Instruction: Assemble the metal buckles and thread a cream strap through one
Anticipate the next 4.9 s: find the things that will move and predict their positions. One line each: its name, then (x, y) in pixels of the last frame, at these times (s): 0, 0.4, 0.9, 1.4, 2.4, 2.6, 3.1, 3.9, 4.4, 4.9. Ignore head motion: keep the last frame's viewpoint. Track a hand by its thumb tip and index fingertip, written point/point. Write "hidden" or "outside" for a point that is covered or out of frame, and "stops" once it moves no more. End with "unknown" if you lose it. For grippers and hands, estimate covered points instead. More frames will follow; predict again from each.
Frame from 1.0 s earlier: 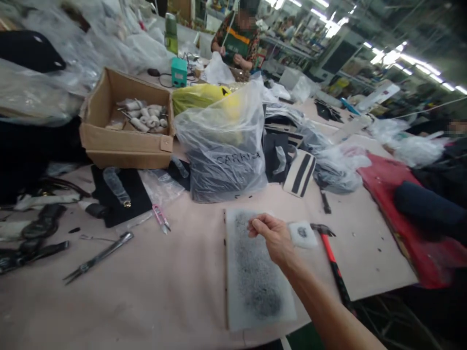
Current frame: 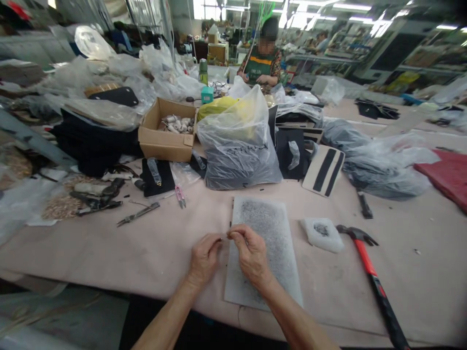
red and black claw hammer: (371, 272) (371, 272) (371, 272) (371, 272) (366, 266) (379, 275) (364, 267) (277, 252) (275, 260) (275, 259)
right hand: (236, 234)/(230, 238) (226, 235)/(221, 240) (225, 235)/(220, 239) (222, 235)/(215, 241) (349, 256)/(360, 254) (364, 265)/(369, 266) (354, 248)/(355, 253) (268, 253)/(261, 250) (265, 256)/(257, 249) (265, 257)/(257, 245)

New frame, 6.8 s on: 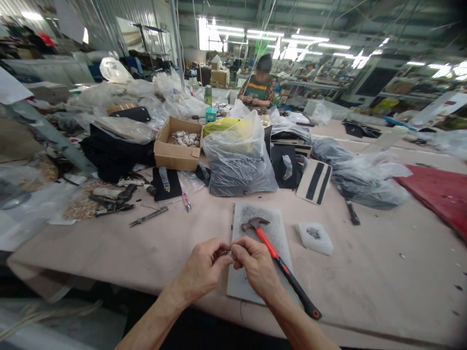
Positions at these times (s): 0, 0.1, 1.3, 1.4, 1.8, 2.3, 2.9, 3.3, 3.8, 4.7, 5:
small dark metal hole punch: (222, 254) (221, 257) (215, 268) (215, 268) (202, 263) (206, 265) (205, 264) (206, 263) (208, 263) (204, 263) (204, 265)
thin metal pin: hidden (231, 252) (223, 265) (223, 265) (236, 249) (213, 263) (212, 261) (214, 260) (215, 260) (213, 261) (211, 262)
left hand: (228, 257)/(231, 253) (227, 261)/(228, 246) (209, 274)/(214, 279) (208, 275)/(213, 279) (195, 267)/(197, 272) (201, 272)/(206, 274) stops
right hand: (233, 246)/(230, 255) (234, 246)/(232, 255) (228, 258)/(224, 270) (226, 259)/(224, 272) (243, 245)/(242, 250) (221, 266)/(214, 265) (218, 265)/(211, 267) (218, 255)/(217, 268) (222, 261)/(218, 267) (220, 259)/(216, 269) (218, 264)/(212, 269)

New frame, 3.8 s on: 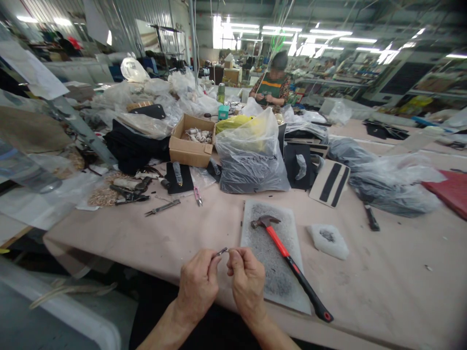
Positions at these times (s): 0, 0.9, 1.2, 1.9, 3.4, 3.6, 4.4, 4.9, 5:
small dark metal hole punch: (220, 253) (217, 253) (217, 255) (217, 254) (216, 258) (214, 257) (210, 260) stops
thin metal pin: (228, 251) (226, 252) (223, 252) (222, 254) (222, 257) (223, 255) (218, 261) stops
left hand: (216, 258)/(219, 261) (212, 259)/(216, 262) (214, 260)/(218, 263) (212, 259)/(216, 264) (212, 262)/(216, 266) (212, 263)/(215, 264) (207, 265)/(210, 265) (207, 267)/(211, 269) (208, 268)/(211, 270)
right hand: (234, 252)/(230, 258) (233, 250)/(228, 259) (230, 255)/(225, 259) (229, 250)/(225, 260) (227, 255)/(223, 263) (229, 256)/(225, 262) (226, 266)/(219, 267) (223, 265)/(217, 269) (223, 265)/(217, 271)

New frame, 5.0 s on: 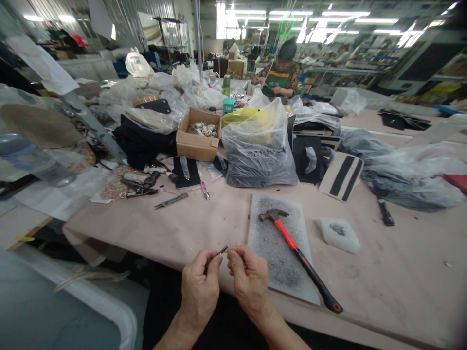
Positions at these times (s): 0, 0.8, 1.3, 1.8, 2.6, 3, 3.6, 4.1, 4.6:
small dark metal hole punch: (221, 252) (220, 251) (221, 251) (222, 250) (222, 251) (222, 254) (223, 260) (218, 258) (215, 263)
left hand: (218, 257)/(221, 259) (217, 255)/(218, 258) (218, 258)/(219, 259) (219, 258)/(220, 259) (221, 257)/(221, 261) (225, 263)/(223, 262) (226, 270)/(227, 270) (220, 266)/(222, 265) (217, 271)/(219, 269)
right hand: (233, 254)/(227, 260) (237, 251)/(231, 257) (233, 258)/(226, 258) (236, 261)/(229, 261) (232, 259)/(227, 257) (228, 259)/(226, 273) (230, 265)/(223, 277) (226, 265)/(219, 273) (223, 271)/(215, 276)

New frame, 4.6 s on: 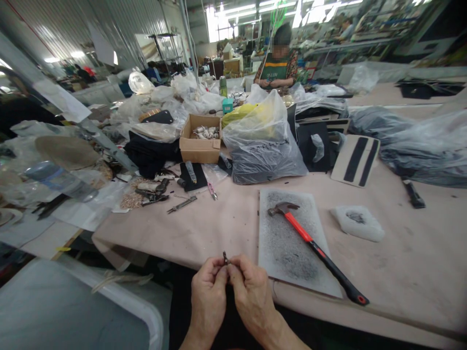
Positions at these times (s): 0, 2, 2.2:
right hand: (233, 266)/(226, 272) (363, 251)/(350, 247) (376, 252)/(370, 237)

